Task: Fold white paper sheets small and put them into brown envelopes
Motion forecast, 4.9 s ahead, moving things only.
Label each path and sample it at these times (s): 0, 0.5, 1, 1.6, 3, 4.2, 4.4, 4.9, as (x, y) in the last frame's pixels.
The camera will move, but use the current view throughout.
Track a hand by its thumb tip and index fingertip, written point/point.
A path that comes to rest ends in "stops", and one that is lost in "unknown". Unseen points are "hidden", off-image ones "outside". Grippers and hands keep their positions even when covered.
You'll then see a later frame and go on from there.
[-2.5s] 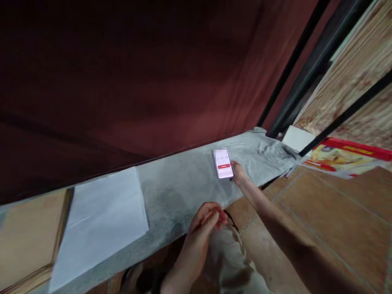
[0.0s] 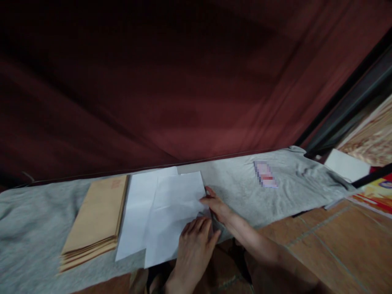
white paper sheet: (176, 214) (208, 200) (214, 184) (217, 178) (221, 192) (219, 193) (219, 193) (222, 196)
left hand: (211, 230)/(213, 223) (184, 199)/(180, 196) (192, 187)/(188, 184) (199, 194)/(194, 191) (203, 219)/(203, 225) (194, 197)/(190, 201) (193, 202)/(190, 204) (194, 203)/(191, 205)
right hand: (200, 201)/(200, 191) (220, 189)/(219, 185) (225, 174)/(224, 171) (229, 183)/(226, 180) (237, 207)/(238, 210) (231, 188)/(233, 193) (232, 190)/(233, 195) (236, 194)/(235, 198)

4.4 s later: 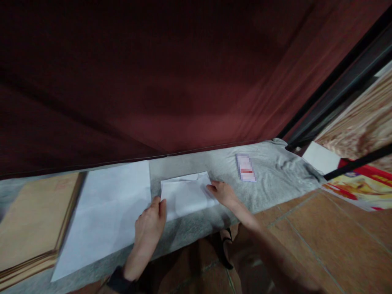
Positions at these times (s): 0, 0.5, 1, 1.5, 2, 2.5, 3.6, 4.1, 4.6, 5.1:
left hand: (162, 203)/(160, 205) (163, 204)/(161, 206) (166, 202)/(163, 203) (166, 199)/(162, 200) (168, 198)/(164, 198) (169, 198)/(165, 197) (192, 199)/(189, 186) (185, 200)/(178, 186) (181, 201)/(178, 187) (180, 200)/(172, 187)
right hand: (208, 187)/(210, 192) (212, 191)/(212, 195) (214, 193)/(214, 195) (213, 190)/(214, 192) (213, 189)/(213, 180) (204, 195)/(201, 183) (191, 205)/(189, 190) (204, 196)/(207, 183) (190, 197)/(191, 183) (199, 194)/(203, 180)

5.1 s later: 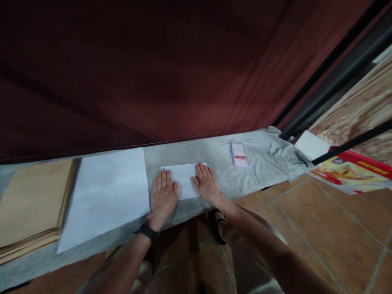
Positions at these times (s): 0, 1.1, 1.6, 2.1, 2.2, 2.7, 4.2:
white paper sheet: (186, 181) (184, 182) (188, 180) (189, 166) (195, 157) (200, 139) (181, 181)
left hand: (175, 184)/(168, 173) (177, 183)/(174, 170) (177, 180)/(169, 169) (169, 171)/(163, 159) (164, 169)/(156, 160) (155, 167)/(156, 164) (181, 182)/(179, 169)
right hand: (193, 178)/(198, 166) (186, 180)/(186, 169) (207, 173)/(207, 171) (206, 165)/(202, 165) (205, 161)/(201, 161) (203, 164)/(193, 158) (189, 175)/(189, 168)

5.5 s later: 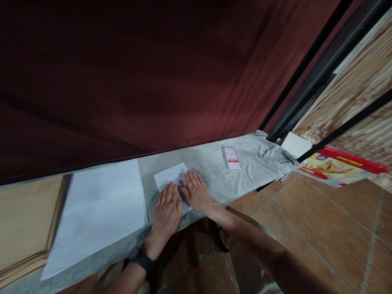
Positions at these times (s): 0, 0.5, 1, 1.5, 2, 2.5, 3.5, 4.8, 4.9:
left hand: (177, 201)/(175, 186) (179, 188)/(173, 177) (175, 187)/(167, 177) (177, 187)/(174, 174) (176, 188)/(170, 176) (202, 209)/(198, 196) (184, 204)/(176, 190) (160, 185)/(154, 176) unknown
right hand: (184, 189)/(185, 176) (179, 200)/(180, 186) (191, 190)/(189, 182) (181, 193)/(180, 180) (193, 188)/(191, 176) (180, 188)/(174, 182) (190, 176)/(190, 167) (188, 178)/(189, 174) (187, 178)/(188, 174)

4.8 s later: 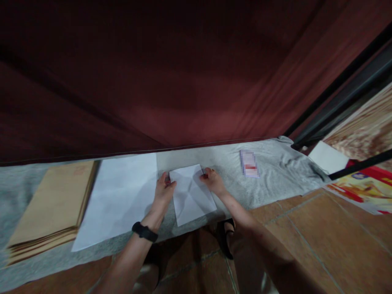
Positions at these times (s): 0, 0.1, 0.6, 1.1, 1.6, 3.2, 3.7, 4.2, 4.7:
white paper sheet: (191, 194) (191, 195) (192, 182) (189, 181) (187, 195) (186, 196) (181, 171) (191, 189) (192, 187)
right hand: (202, 178)/(203, 174) (201, 178)/(202, 174) (202, 167)/(201, 168) (203, 178)/(203, 179) (208, 209)/(194, 199) (197, 181)/(196, 181) (200, 165)/(199, 165) (207, 198)/(201, 196) (208, 198)/(210, 203)

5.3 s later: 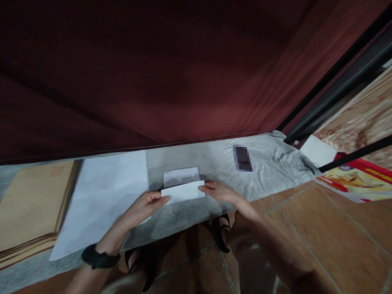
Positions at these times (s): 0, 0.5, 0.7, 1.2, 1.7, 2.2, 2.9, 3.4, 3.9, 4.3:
left hand: (171, 200)/(163, 209) (169, 191)/(166, 199) (167, 189)/(165, 194) (167, 181)/(164, 183) (167, 179)/(163, 181) (167, 179)/(163, 179) (182, 182)/(179, 171) (177, 186)/(170, 174) (176, 187)/(169, 175) (181, 188)/(174, 175)
right hand: (199, 189)/(203, 197) (197, 184)/(200, 189) (197, 183)/(200, 186) (195, 176)/(200, 179) (196, 174)/(199, 174) (179, 187)/(181, 174) (183, 189)/(181, 175) (190, 183)/(190, 171) (196, 180)/(196, 169) (197, 180)/(197, 169)

